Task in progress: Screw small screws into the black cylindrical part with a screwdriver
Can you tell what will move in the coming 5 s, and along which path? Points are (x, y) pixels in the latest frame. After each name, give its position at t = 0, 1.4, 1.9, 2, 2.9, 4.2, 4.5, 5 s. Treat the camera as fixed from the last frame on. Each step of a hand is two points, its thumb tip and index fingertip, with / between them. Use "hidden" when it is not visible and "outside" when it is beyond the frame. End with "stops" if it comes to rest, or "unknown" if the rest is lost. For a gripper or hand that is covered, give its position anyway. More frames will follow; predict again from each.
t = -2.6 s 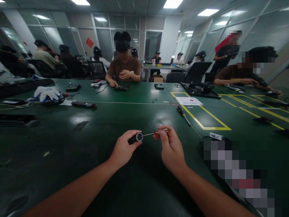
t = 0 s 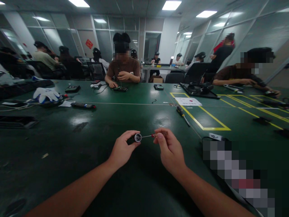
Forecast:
right hand: (158, 133)/(154, 132) (154, 139)/(150, 137) (153, 139)/(149, 137) (152, 139)/(149, 137) (151, 137)/(150, 135) (152, 137)/(149, 136) (154, 135)/(151, 134) (155, 134)/(152, 134)

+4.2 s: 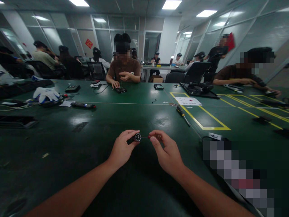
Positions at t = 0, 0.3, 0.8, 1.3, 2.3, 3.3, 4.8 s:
small red-handled screwdriver: (150, 137) (151, 137) (152, 136) (150, 137) (155, 135) stops
left hand: (137, 141)/(140, 131) (137, 141)/(141, 132) (136, 142)/(141, 132) (136, 141)/(141, 132) (136, 141)/(140, 131) (136, 141)/(140, 132) (131, 139)/(136, 134)
right hand: (152, 137)/(149, 136) (154, 135)/(151, 134) (155, 134)/(152, 133) (153, 136)/(149, 135) (160, 133)/(156, 132) (156, 135)/(153, 135) (157, 133)/(154, 133)

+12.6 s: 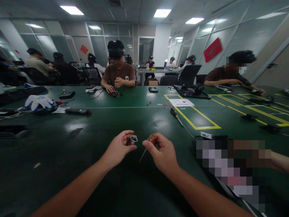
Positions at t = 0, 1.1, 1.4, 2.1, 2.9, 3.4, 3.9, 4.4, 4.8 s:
small red-handled screwdriver: (147, 147) (144, 142) (142, 147) (144, 141) (145, 138) (143, 140) stops
left hand: (137, 147)/(134, 133) (135, 148)/(131, 131) (135, 148)/(134, 135) (134, 150)/(136, 139) (133, 147)/(134, 137) stops
right hand: (144, 140)/(149, 145) (146, 143)/(142, 138) (141, 153)/(138, 150) (147, 139)/(145, 136) (148, 137)/(146, 134) (146, 140)/(142, 136) (145, 141)/(142, 143) (143, 143)/(141, 140) (145, 140)/(143, 139)

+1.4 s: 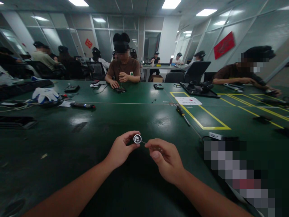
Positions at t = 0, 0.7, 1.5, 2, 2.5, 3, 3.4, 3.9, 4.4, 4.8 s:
small red-handled screwdriver: (149, 145) (151, 138) (152, 136) (150, 138) (149, 141) (148, 139) (149, 140) (151, 135) (152, 134) (148, 139)
right hand: (149, 151)/(145, 148) (155, 137)/(152, 134) (156, 134)/(153, 132) (153, 138)/(149, 134) (152, 139)/(149, 141) (150, 140)/(148, 137) (152, 138)/(150, 137) (155, 131)/(152, 131) (156, 131)/(153, 130) (150, 141)/(147, 137)

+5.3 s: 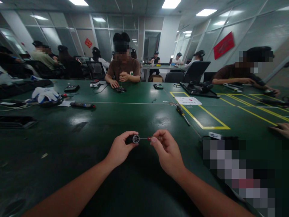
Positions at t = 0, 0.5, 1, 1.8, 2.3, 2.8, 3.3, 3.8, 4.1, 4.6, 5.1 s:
small red-handled screwdriver: (149, 139) (149, 136) (153, 133) (147, 139) (147, 139) (147, 139) (148, 139) (147, 139) (149, 138) (146, 140) (148, 137)
right hand: (152, 138)/(151, 136) (152, 134)/(149, 133) (157, 129)/(154, 130) (150, 142)/(146, 138) (151, 140)/(147, 137) (150, 141)/(147, 138) (151, 141)/(147, 138) (150, 142)/(146, 139) (151, 140)/(148, 138) (149, 143)/(145, 140) (153, 139)/(149, 136)

